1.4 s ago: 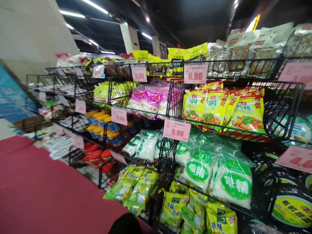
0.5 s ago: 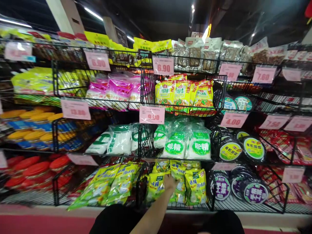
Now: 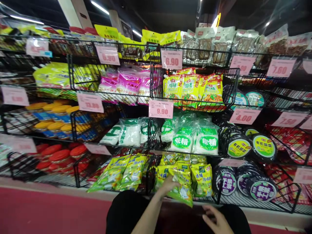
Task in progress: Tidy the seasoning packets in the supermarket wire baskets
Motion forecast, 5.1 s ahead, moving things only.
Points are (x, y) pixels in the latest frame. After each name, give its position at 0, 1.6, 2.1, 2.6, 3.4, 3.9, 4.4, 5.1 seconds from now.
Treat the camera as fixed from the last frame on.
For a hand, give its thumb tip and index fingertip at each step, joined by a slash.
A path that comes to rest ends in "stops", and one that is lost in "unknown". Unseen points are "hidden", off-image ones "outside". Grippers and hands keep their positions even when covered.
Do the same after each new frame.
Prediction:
bunch of yellow-green seasoning packets: (181, 187) (133, 165) stops
yellow seasoning packet with green logo: (162, 177) (162, 177) (162, 177) (162, 177) (167, 184) (170, 178) (166, 181) (165, 181)
left hand: (178, 186)/(178, 186) (141, 181)/(138, 168) (142, 180)/(137, 167) (141, 180)/(138, 167) (156, 180)/(161, 172) (169, 180)/(170, 167) (165, 184)/(167, 184) (164, 188)/(167, 180)

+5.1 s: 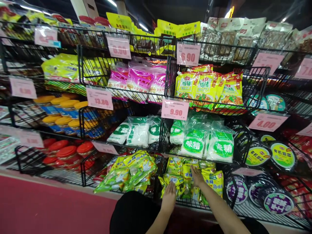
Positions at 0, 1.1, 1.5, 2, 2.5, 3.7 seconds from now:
yellow seasoning packet with green logo: (214, 186) (214, 186) (214, 186) (214, 186) (212, 187) (219, 198)
left hand: (171, 191)/(174, 183) (174, 190)/(175, 179) (169, 190)/(173, 178) (193, 201)/(195, 185) (192, 201)/(192, 187) (189, 200)/(191, 188)

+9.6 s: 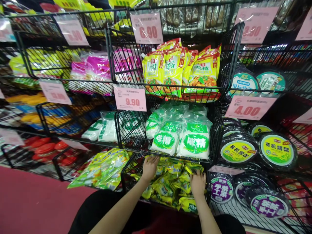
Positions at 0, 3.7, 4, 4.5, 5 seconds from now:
left hand: (157, 163)/(162, 158) (136, 196)/(138, 191) (135, 197)/(138, 191) (134, 199)/(138, 182) (129, 184)/(134, 184)

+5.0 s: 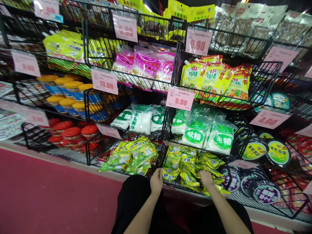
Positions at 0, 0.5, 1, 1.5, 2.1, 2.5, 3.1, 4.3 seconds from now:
bunch of yellow-green seasoning packets: (142, 152) (142, 152) (142, 152) (142, 152) (141, 154) (156, 190) (206, 192) (180, 210)
yellow seasoning packet with green logo: (171, 174) (171, 173) (175, 169) (170, 178) (170, 178) hidden hidden hidden
left hand: (163, 170)/(164, 171) (173, 183)/(176, 172) (170, 169)/(174, 171) unknown
right hand: (202, 175)/(198, 176) (196, 186)/(192, 172) (206, 229)/(200, 206) (198, 233)/(191, 213) (198, 230)/(191, 211) (192, 194)/(179, 195) (213, 181)/(207, 179) (194, 209)/(192, 201)

